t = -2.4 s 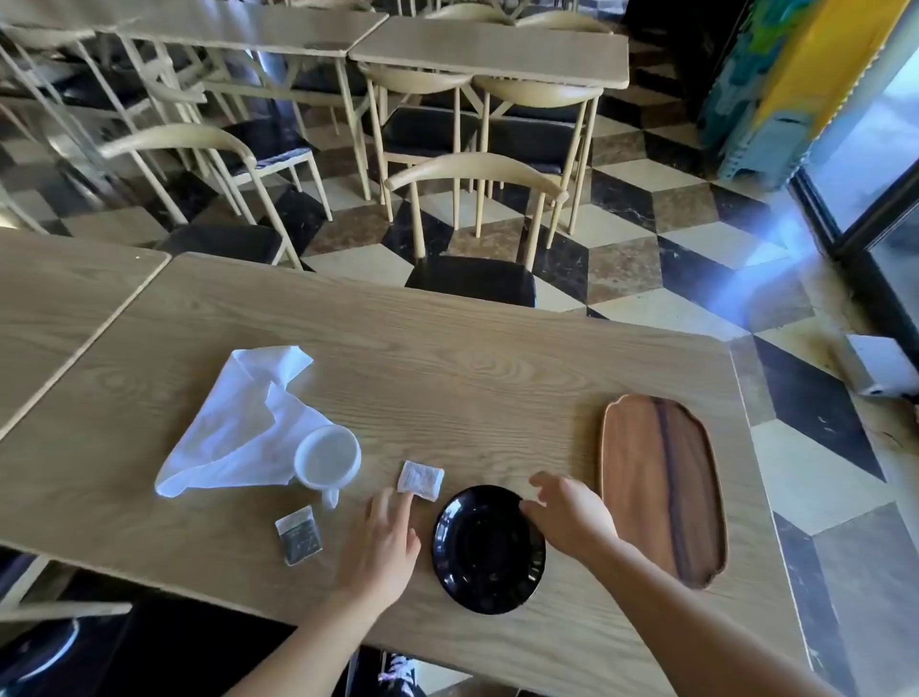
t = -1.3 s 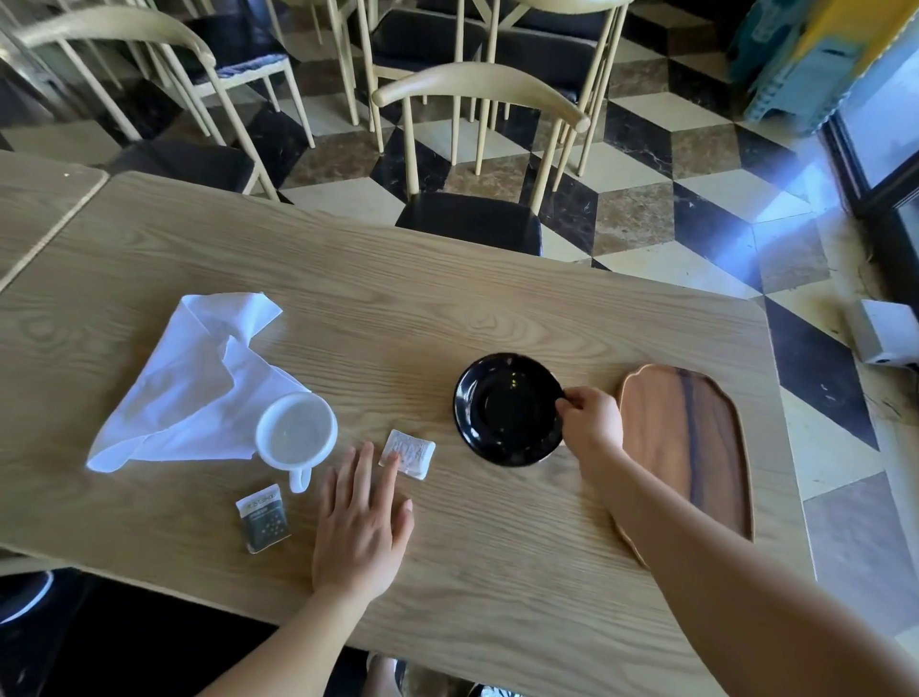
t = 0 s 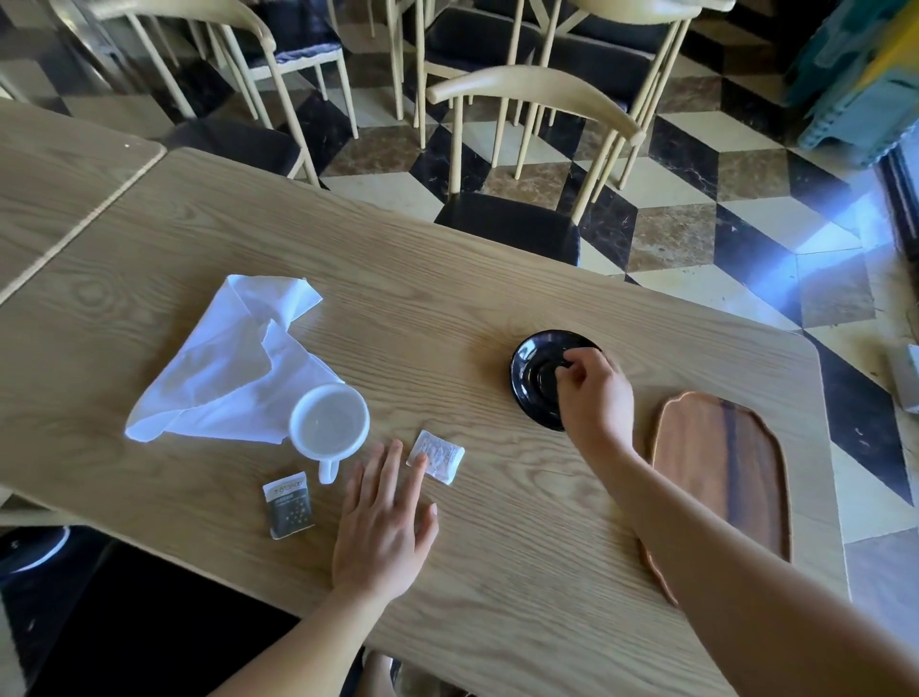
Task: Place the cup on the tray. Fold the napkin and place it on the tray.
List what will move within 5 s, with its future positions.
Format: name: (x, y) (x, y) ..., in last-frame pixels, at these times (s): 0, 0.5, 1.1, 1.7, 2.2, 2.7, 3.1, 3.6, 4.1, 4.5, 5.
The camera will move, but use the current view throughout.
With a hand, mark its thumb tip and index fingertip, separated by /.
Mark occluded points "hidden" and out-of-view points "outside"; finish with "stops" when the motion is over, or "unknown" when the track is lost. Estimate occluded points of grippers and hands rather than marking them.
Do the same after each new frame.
white cup: (329, 424) (329, 424) (340, 399) (369, 385) (551, 355) (576, 363) (574, 367) (574, 368) (572, 369) stops
right hand: (567, 371)/(567, 361) (311, 481)/(354, 489) (382, 422)/(385, 419) (408, 394)/(417, 410) (572, 384)/(571, 404) (594, 389)/(597, 417) (579, 397)/(578, 425) (567, 398)/(570, 419) (571, 395)/(581, 411) (484, 413)/(486, 419) (328, 380)/(339, 374)

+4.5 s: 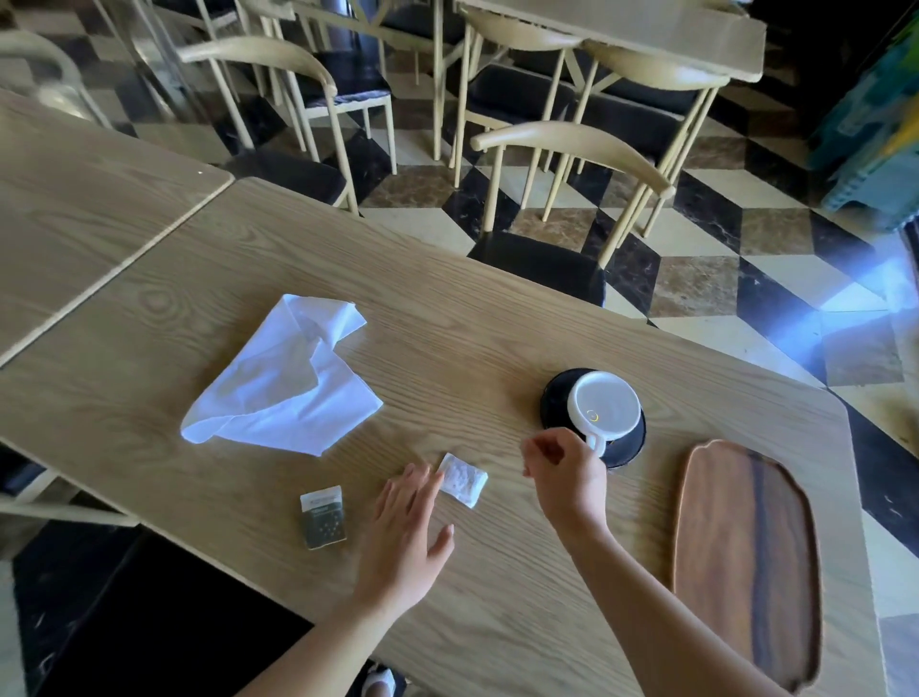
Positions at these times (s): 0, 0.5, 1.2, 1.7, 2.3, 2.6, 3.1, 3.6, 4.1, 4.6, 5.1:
white cloth napkin: (287, 381) (287, 381) (327, 367) (367, 414) (410, 314) (418, 350) (431, 369) (409, 339) (393, 363) (388, 354) (387, 393)
left hand: (445, 526)/(437, 476) (264, 424)/(229, 375) (224, 380)/(224, 396) (259, 405)/(263, 395) (224, 236)/(234, 219) (284, 255)/(289, 249) (312, 361)/(309, 371) (250, 304)/(249, 303) (258, 397)/(233, 386) (268, 387)/(267, 395) (257, 452)/(248, 453)
right hand: (520, 444)/(522, 450) (371, 400)/(381, 395) (463, 390)/(457, 380) (474, 509)/(476, 490) (518, 269)/(519, 269) (513, 288)/(515, 288) (513, 447)/(516, 446) (512, 376)/(511, 387) (501, 408)/(492, 395) (488, 365)/(481, 366) (502, 443)/(500, 430)

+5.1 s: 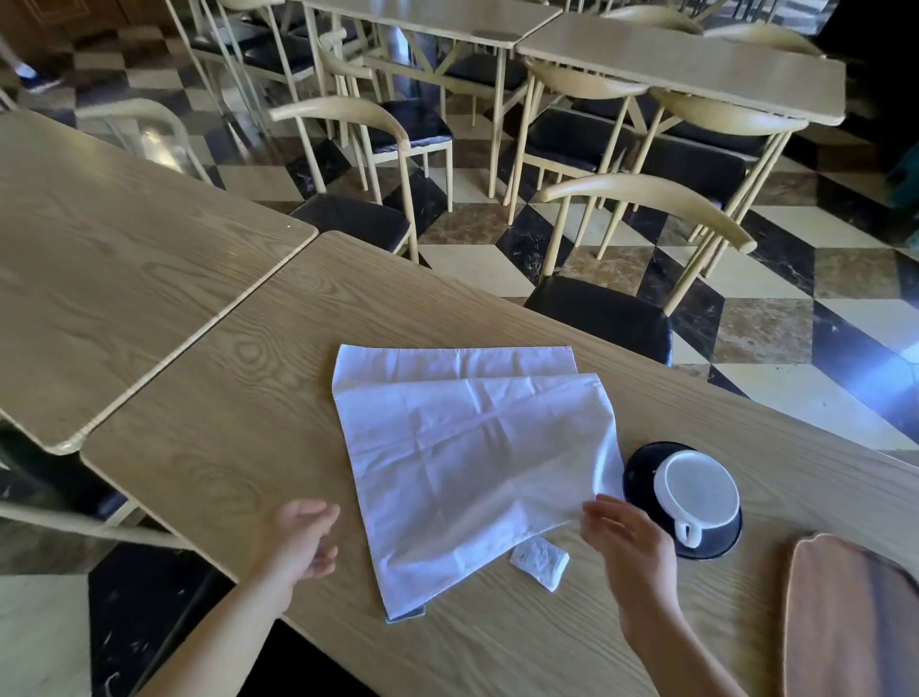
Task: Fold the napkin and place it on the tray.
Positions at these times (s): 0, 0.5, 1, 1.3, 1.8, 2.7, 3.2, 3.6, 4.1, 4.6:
white cloth napkin: (467, 460) (468, 459) (470, 441) (464, 444) (460, 484) (459, 445) stops
left hand: (338, 512)/(329, 511) (428, 611)/(429, 589) (368, 529)/(378, 523) (312, 552)/(330, 531) (291, 545)/(295, 542) (330, 386)/(328, 383) (351, 375)/(348, 376) (372, 453)/(365, 425) (379, 478)/(357, 445) (338, 502)/(312, 489)
right hand: (586, 523)/(585, 510) (601, 550)/(592, 523) (605, 538)/(585, 488) (628, 543)/(621, 528) (624, 528)/(630, 531) (581, 382)/(586, 389) (573, 374)/(579, 383) (532, 410)/(539, 384) (510, 470)/(533, 426) (531, 464)/(558, 424)

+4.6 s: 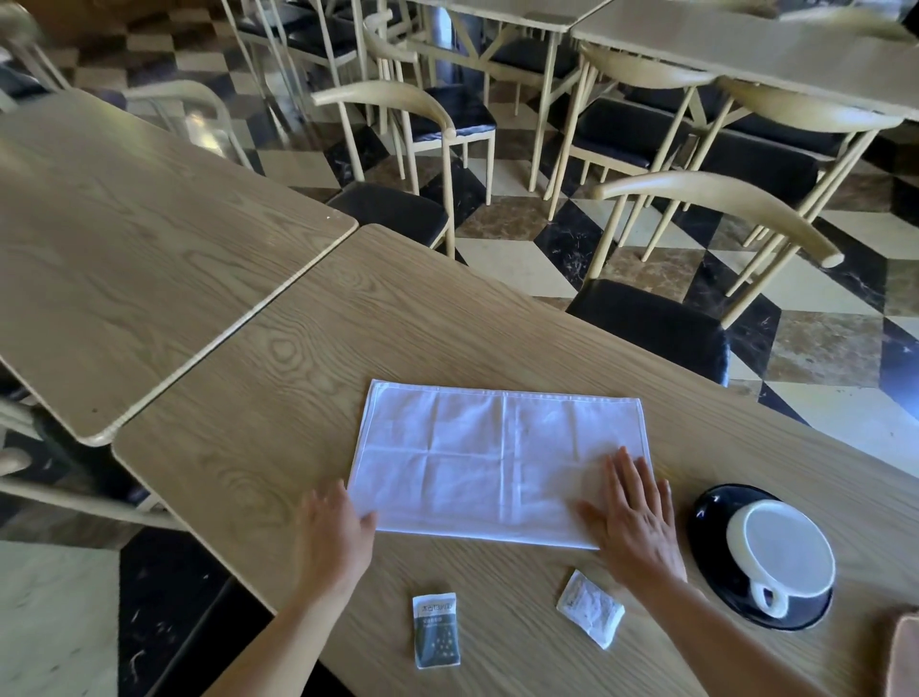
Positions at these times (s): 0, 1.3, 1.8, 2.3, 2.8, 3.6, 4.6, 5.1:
white cloth napkin: (501, 464) (566, 452) (581, 464) (581, 464) (576, 466) (580, 469) (566, 519) (563, 508)
left hand: (371, 522)/(344, 506) (568, 465)/(573, 454) (641, 541)/(646, 538) (585, 530)/(571, 489) (557, 537)/(541, 484) (518, 518)/(518, 521) (474, 568)/(497, 551) (485, 492)/(491, 494)
right hand: (585, 500)/(616, 455) (553, 374)/(575, 385) (635, 413)/(658, 428) (645, 457)/(645, 427) (637, 532)/(631, 496) (643, 559)/(636, 540) (670, 596)/(656, 592) (640, 491)/(637, 480)

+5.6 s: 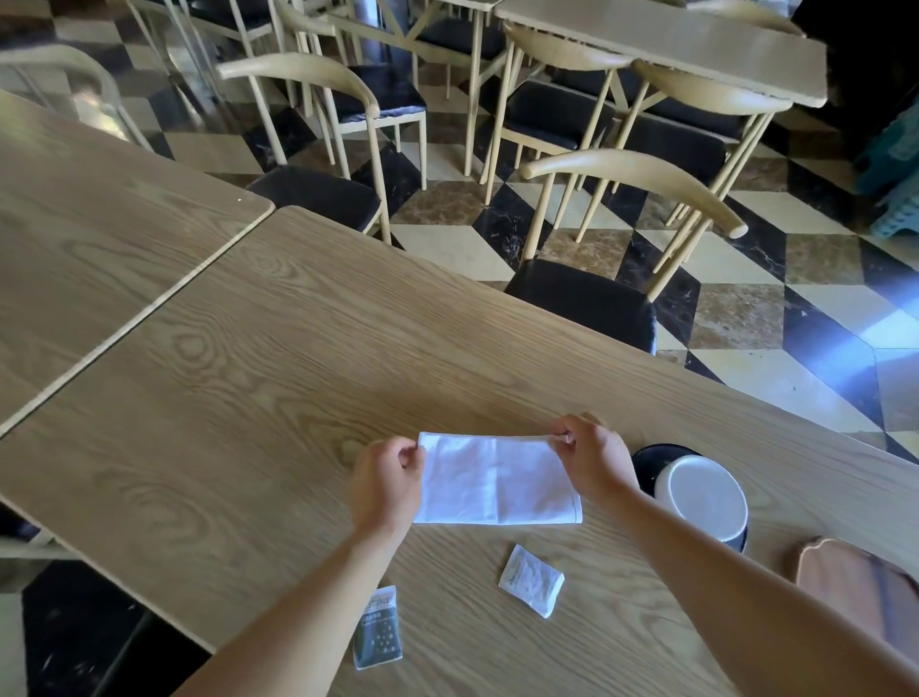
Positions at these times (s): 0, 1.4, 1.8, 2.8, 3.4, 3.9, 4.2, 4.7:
white cloth napkin: (495, 479) (491, 481) (490, 478) (496, 478) (510, 473) (535, 470) stops
left hand: (419, 448)/(420, 453) (459, 493)/(432, 438) (427, 491)/(394, 463) (427, 479)/(435, 484) (455, 475)/(460, 460) (515, 450)/(518, 454) (552, 459)/(559, 474) (533, 474)/(552, 469)
right hand: (558, 441)/(559, 439) (523, 490)/(549, 435) (522, 504)/(532, 458) (493, 463)/(505, 449) (520, 517)/(510, 499) (588, 514)/(587, 519) (589, 504)/(590, 516) (567, 504)/(565, 487)

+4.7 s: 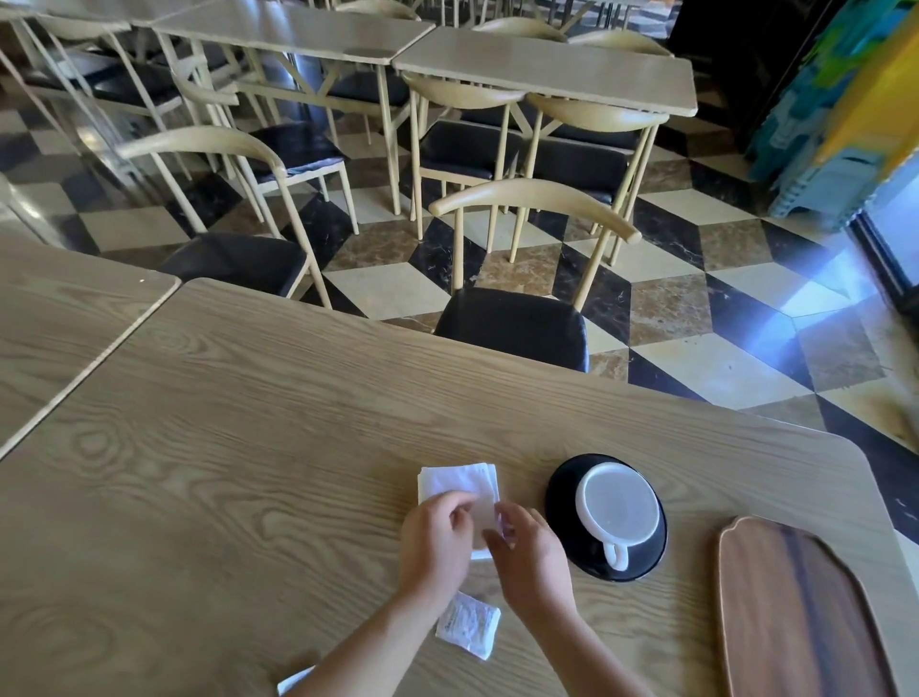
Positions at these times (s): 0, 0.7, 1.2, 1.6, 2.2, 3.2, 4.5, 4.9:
white cloth napkin: (462, 503) (470, 507) (464, 512) (459, 512) (450, 511) (476, 534) (737, 627) (821, 659)
left hand: (454, 512)/(472, 504) (477, 529)/(464, 472) (468, 531)/(447, 472) (458, 548)/(440, 481) (444, 523)/(418, 494) (450, 517)/(447, 481) (688, 645)/(702, 569) (771, 668)/(762, 577)
right hand: (492, 536)/(490, 519) (501, 541)/(479, 507) (479, 516)/(481, 467) (470, 525)/(482, 472) (468, 524)/(482, 471) (508, 520)/(508, 531) (778, 667)/(776, 655) outside/(866, 696)

